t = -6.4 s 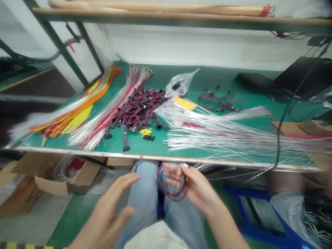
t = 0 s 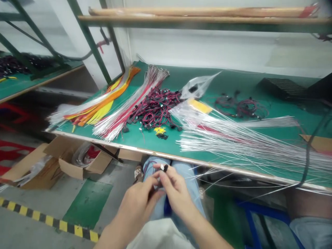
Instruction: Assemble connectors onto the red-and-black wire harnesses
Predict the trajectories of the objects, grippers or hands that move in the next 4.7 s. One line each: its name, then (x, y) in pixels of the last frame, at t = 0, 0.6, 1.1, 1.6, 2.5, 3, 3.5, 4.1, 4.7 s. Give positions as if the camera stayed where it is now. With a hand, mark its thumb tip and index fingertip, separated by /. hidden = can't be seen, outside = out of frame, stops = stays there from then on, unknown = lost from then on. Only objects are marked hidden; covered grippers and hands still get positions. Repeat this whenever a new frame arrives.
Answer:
red-and-black wire harness: (160, 178) (155, 201) (164, 181) (165, 188) (167, 179) (165, 176) (168, 171) (169, 169) (169, 168)
left hand: (158, 188)/(156, 190) (118, 207)/(125, 192) (170, 179)/(168, 186) (163, 176)/(165, 186) (164, 179)/(162, 184) (164, 171)/(165, 168) (170, 177)/(169, 177) (170, 175)/(172, 174) (169, 174)/(169, 176)
right hand: (162, 173)/(154, 178) (182, 164)/(175, 160) (173, 173)/(163, 168) (171, 172)/(165, 168) (168, 168)/(172, 175) (174, 164)/(167, 164) (170, 166)/(168, 166) (174, 160)/(178, 173) (173, 162)/(177, 172)

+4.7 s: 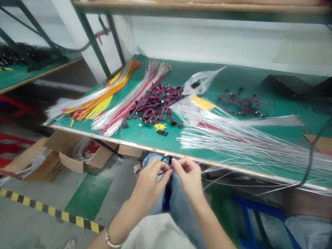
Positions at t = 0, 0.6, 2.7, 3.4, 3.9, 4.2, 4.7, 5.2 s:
red-and-black wire harness: (168, 166) (168, 166) (164, 190) (175, 186) (169, 183) (164, 176) (168, 176) (175, 186)
small yellow sleeve: hidden hidden hidden hidden hidden (156, 126) (157, 126) (178, 161)
right hand: (173, 160)/(176, 170) (172, 160)/(176, 170) (163, 175)/(156, 184) (171, 172)/(171, 184) (169, 172)/(170, 177) (176, 165)/(177, 174) (183, 162)/(183, 171) (180, 163)/(183, 175)

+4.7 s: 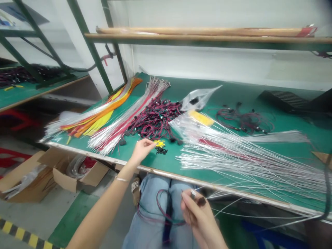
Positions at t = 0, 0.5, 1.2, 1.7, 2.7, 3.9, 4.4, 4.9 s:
red-and-black wire harness: (166, 210) (175, 225) (170, 227) (167, 216) (169, 218) (168, 223) (164, 226) (178, 221)
small yellow sleeve: (156, 145) (178, 190) hidden hidden (187, 223) hidden hidden (193, 207)
left hand: (159, 146)/(155, 146) (180, 188)/(177, 189) (179, 194)/(177, 185) (167, 189)/(166, 195) (175, 184)/(172, 183) (159, 188)/(161, 194) unknown
right hand: (183, 191)/(184, 202) (179, 195)/(183, 209) (179, 198)/(182, 194) (170, 204)/(171, 209) (179, 193)/(182, 206) (171, 213)/(172, 218) (189, 217)/(186, 223) (192, 188)/(184, 191)

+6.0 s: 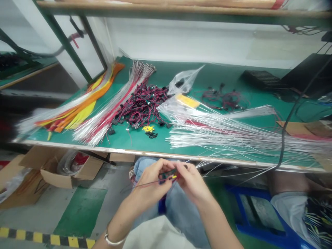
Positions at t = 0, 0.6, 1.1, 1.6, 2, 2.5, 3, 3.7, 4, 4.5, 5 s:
red-and-black wire harness: (166, 178) (170, 177) (171, 177) (166, 179) (170, 176) (167, 172) (168, 171) (168, 173) (169, 172) (154, 185) (155, 194)
small yellow sleeve: (174, 177) (175, 173) (176, 175) (173, 176) (174, 175) (170, 169) (172, 171) (172, 170) (172, 170) hidden hidden
left hand: (170, 178)/(175, 170) (171, 175)/(174, 170) (169, 173)/(171, 174) (174, 177)/(177, 177) (175, 177)/(176, 173) (172, 171)/(173, 172) (172, 171)/(173, 172) (172, 175)/(172, 175) (170, 173)/(170, 175) (126, 180)/(129, 181) (83, 205)/(96, 207)
right hand: (175, 162)/(166, 166) (177, 156)/(166, 160) (176, 155)/(166, 161) (178, 157)/(164, 159) (182, 155)/(165, 156) (182, 155)/(166, 159) (180, 155)/(166, 158) (178, 154)/(166, 159) (177, 154)/(165, 158) (187, 152)/(189, 161) (169, 172)/(163, 171)

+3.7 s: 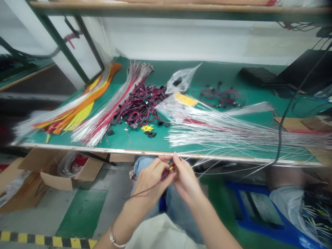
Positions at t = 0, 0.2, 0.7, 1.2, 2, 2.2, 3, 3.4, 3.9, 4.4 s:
red-and-black wire harness: (167, 172) (168, 171) (153, 183) (154, 192) (159, 196) (159, 195) (153, 180) (156, 180) (163, 188) (162, 192)
small yellow sleeve: hidden hidden hidden hidden hidden hidden hidden (144, 132) (165, 161) (163, 162)
left hand: (171, 173)/(171, 173) (169, 171)/(170, 173) (126, 179)/(128, 181) (83, 204)/(96, 207) (159, 176)/(159, 179) (160, 168)/(161, 161) (144, 136)/(145, 136) (147, 133)/(143, 135) (166, 160)/(165, 161) (164, 159)/(162, 160)
right hand: (176, 152)/(165, 157) (176, 152)/(164, 156) (185, 150)/(187, 158) (168, 170)/(162, 169) (159, 176)/(162, 183) (163, 171)/(164, 178) (165, 165)/(167, 173) (170, 161)/(173, 170) (167, 166)/(172, 175) (167, 166)/(173, 175)

